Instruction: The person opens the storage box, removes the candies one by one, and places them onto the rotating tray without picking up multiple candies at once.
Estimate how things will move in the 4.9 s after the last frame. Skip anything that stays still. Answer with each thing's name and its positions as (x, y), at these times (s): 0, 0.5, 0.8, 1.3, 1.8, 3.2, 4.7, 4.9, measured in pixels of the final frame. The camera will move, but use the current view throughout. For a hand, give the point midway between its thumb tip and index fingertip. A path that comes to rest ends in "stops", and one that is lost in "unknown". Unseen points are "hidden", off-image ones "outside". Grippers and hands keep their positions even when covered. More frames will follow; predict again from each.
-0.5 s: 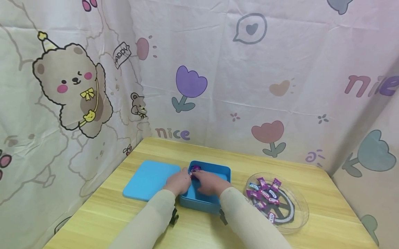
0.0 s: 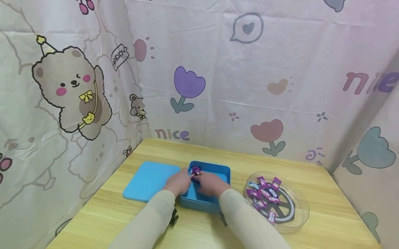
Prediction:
purple wrapped candy: (195, 176) (198, 180) (202, 184) (209, 185) (217, 180) (283, 214) hidden hidden
blue and white wrapped candy: (192, 176) (193, 180) (199, 184) (204, 185) stops
right hand: (191, 185) (195, 189) (201, 191) (204, 191) (210, 184) (281, 217) (241, 189) (230, 187)

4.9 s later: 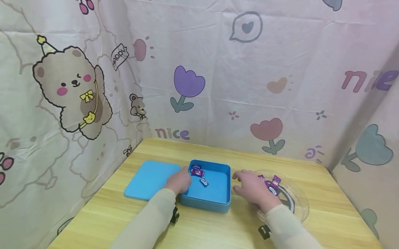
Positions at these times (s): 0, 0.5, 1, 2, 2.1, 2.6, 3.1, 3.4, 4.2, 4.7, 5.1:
blue and white wrapped candy: (204, 183) (204, 183) (204, 183) (204, 185) (204, 185) (207, 186) (218, 182) (245, 181) (293, 204) (292, 209) (292, 209)
right hand: (230, 185) (208, 182) (199, 186) (200, 190) (200, 190) (202, 188) (213, 185) (240, 185) (290, 208) stops

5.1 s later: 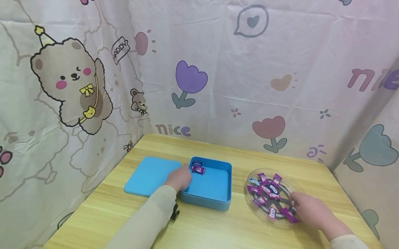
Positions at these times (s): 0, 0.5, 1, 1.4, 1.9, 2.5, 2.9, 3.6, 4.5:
purple wrapped candy: (198, 169) (198, 169) (198, 169) (198, 169) (198, 169) (197, 170) (198, 175) (212, 182) (223, 174)
right hand: (291, 208) (271, 195) (233, 184) (211, 181) (194, 179) (194, 178) (196, 182) (208, 186) (218, 176)

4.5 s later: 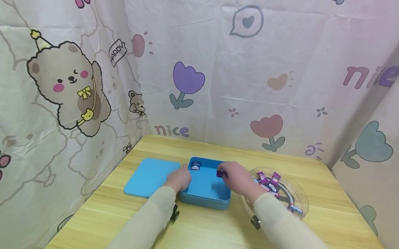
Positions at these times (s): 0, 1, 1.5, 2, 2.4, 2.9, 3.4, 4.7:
purple wrapped candy: (221, 174) (291, 194) (291, 196) stops
right hand: (216, 176) (287, 195) (289, 199) (289, 199) (286, 194) (255, 181) (218, 176) (188, 173)

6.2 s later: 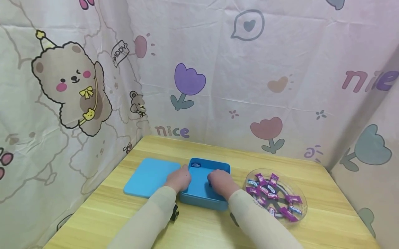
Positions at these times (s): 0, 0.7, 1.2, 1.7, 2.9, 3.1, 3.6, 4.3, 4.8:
blue and white wrapped candy: (210, 183) (216, 178) (247, 169) (279, 179) (282, 184) (286, 187) stops
right hand: (205, 185) (211, 180) (243, 172) (278, 183) (280, 188) (280, 187) (252, 176) (206, 171) (194, 170)

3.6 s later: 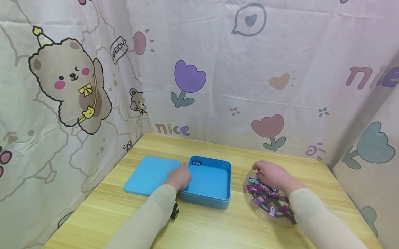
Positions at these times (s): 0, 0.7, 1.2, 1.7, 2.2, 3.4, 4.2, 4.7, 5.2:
dark blue wrapped candy: (196, 163) (196, 163) (196, 163) (195, 164) (194, 166) (203, 175) (256, 167) (280, 181) (280, 183)
right hand: (254, 175) (207, 169) (195, 168) (188, 167) (190, 170) (200, 178) (255, 170) (279, 188) (277, 186)

